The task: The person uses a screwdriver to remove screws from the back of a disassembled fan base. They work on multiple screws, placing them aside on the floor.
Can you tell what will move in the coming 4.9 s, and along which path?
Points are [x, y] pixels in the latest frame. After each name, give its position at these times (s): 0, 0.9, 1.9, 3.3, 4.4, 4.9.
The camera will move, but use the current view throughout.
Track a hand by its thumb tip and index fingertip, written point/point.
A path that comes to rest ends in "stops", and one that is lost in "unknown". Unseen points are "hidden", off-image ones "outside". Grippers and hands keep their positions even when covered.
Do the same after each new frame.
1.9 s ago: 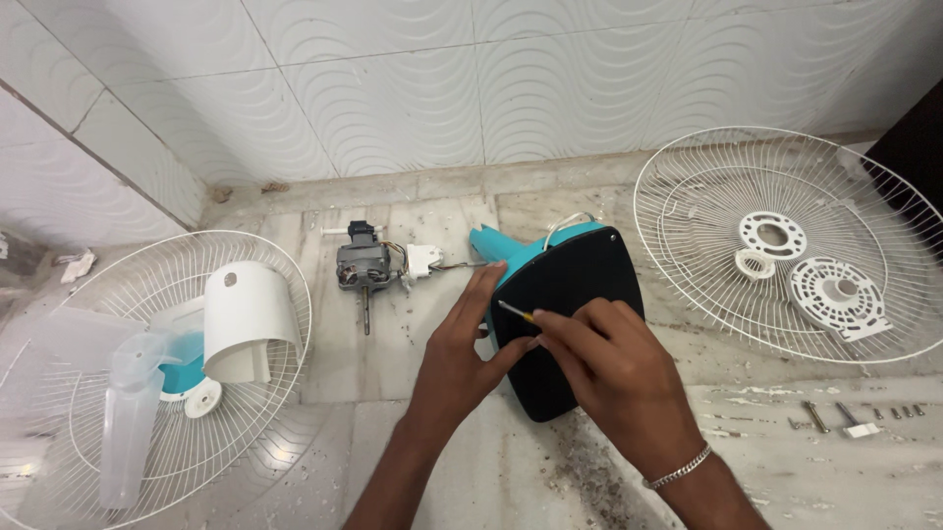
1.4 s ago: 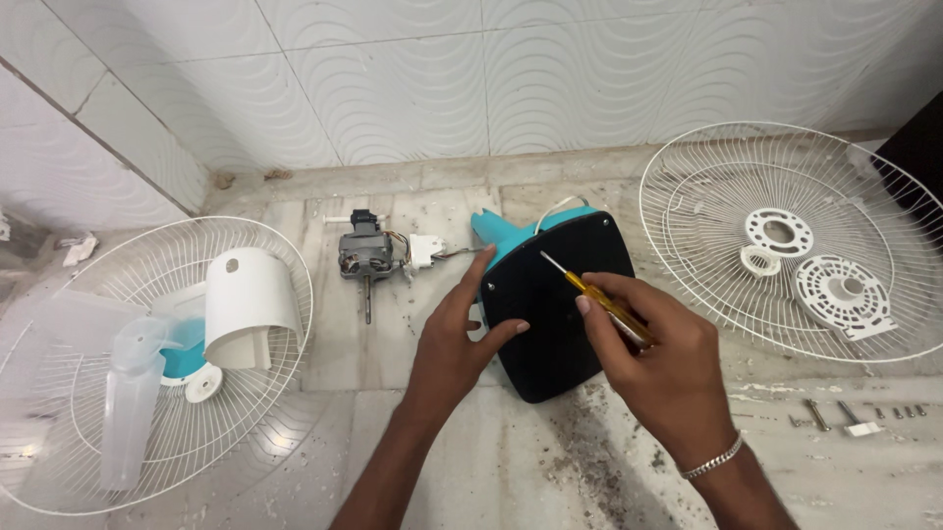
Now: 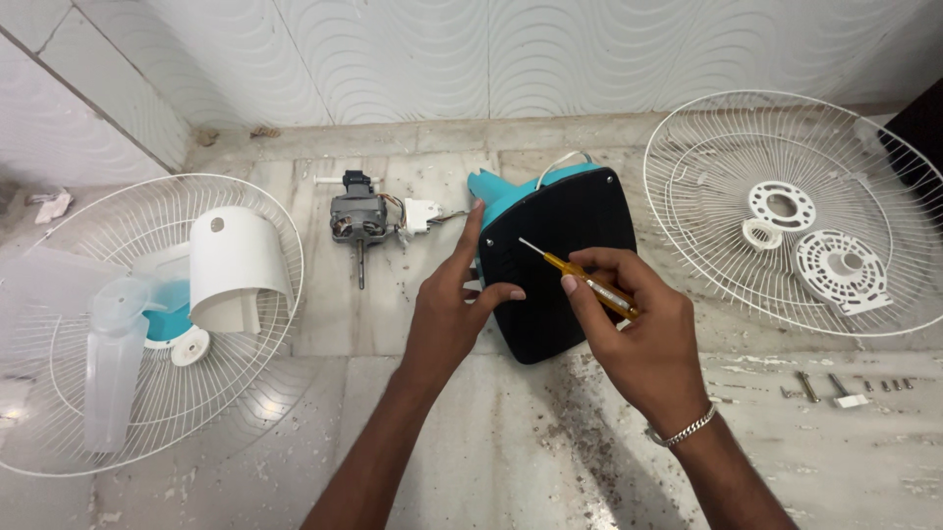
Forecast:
yellow-handled screwdriver: [581, 278] [571, 273] [556, 274] [572, 272] [539, 269] [568, 266]
right hand: [571, 284]/[575, 259] [569, 285]/[570, 259] [556, 290]/[559, 259] [562, 283]/[572, 255] [573, 297]/[539, 257] [564, 280]/[570, 245]

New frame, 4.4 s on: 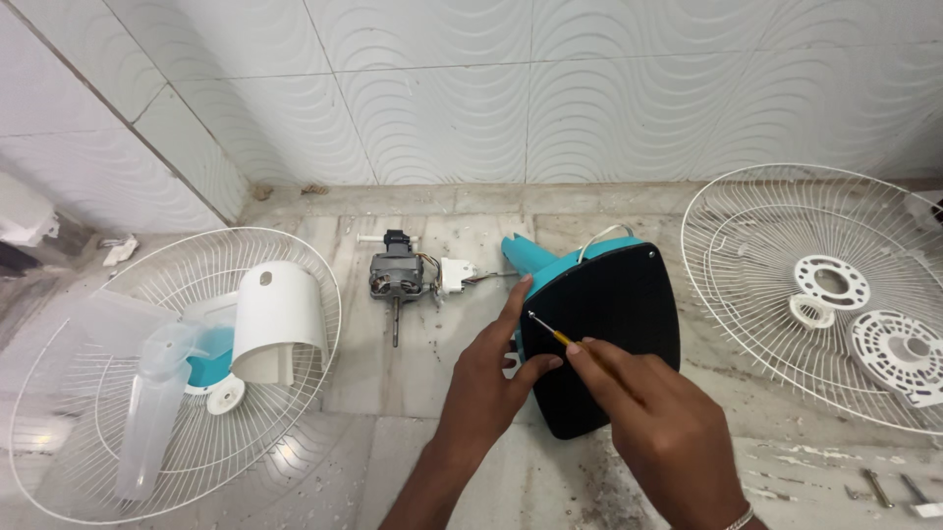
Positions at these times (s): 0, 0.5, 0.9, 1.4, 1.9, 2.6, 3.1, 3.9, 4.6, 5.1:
yellow-handled screwdriver: [578, 350] [607, 348] [592, 353] [593, 352] [570, 342] [616, 350] [588, 355] [594, 354] [588, 338] [767, 372]
right hand: [612, 381]/[578, 339] [603, 363]/[610, 327] [588, 369]/[594, 335] [592, 366]/[595, 339] [606, 379]/[579, 341] [610, 359]/[618, 330] [587, 372]/[589, 337] [591, 367]/[594, 335] [617, 368]/[597, 334] [756, 378]/[770, 354]

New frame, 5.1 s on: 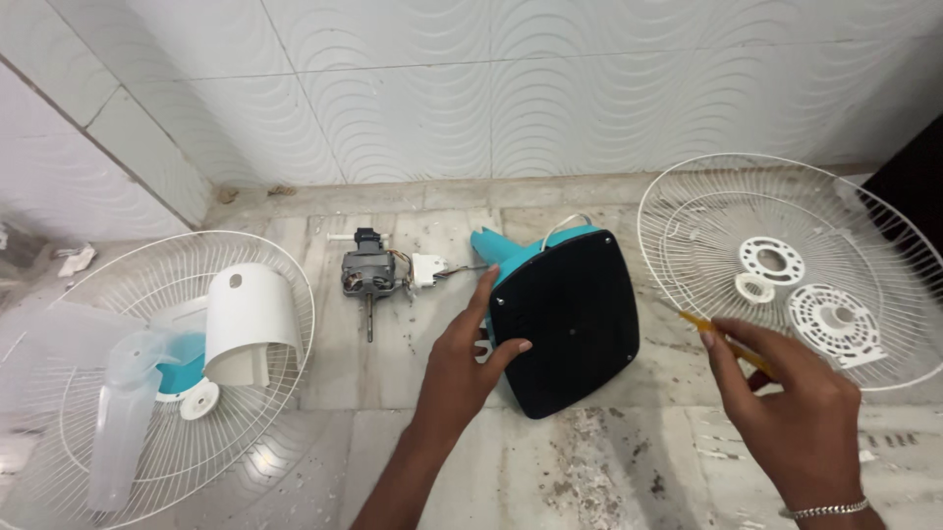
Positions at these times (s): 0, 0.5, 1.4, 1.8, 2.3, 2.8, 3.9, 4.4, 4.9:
yellow-handled screwdriver: [716, 336] [698, 393] [695, 407] stops
small silver screw: [500, 300] [500, 300] [500, 300] [502, 297] [493, 294] hidden hidden [827, 375] hidden
left hand: [533, 345]/[493, 261] [535, 346]/[496, 262] [531, 343]/[495, 262] [519, 340]/[496, 260] [511, 337]/[492, 259] [509, 338]/[489, 261] [536, 336]/[508, 264] [534, 345]/[511, 268] [537, 345]/[518, 269]
right hand: [708, 343]/[720, 321] [700, 402]/[712, 397] [595, 368]/[608, 347] [506, 306]/[518, 294] [495, 296]/[503, 298] [502, 302]/[509, 289] [695, 359]/[701, 340] [833, 393]/[847, 381] [902, 419]/[909, 416]

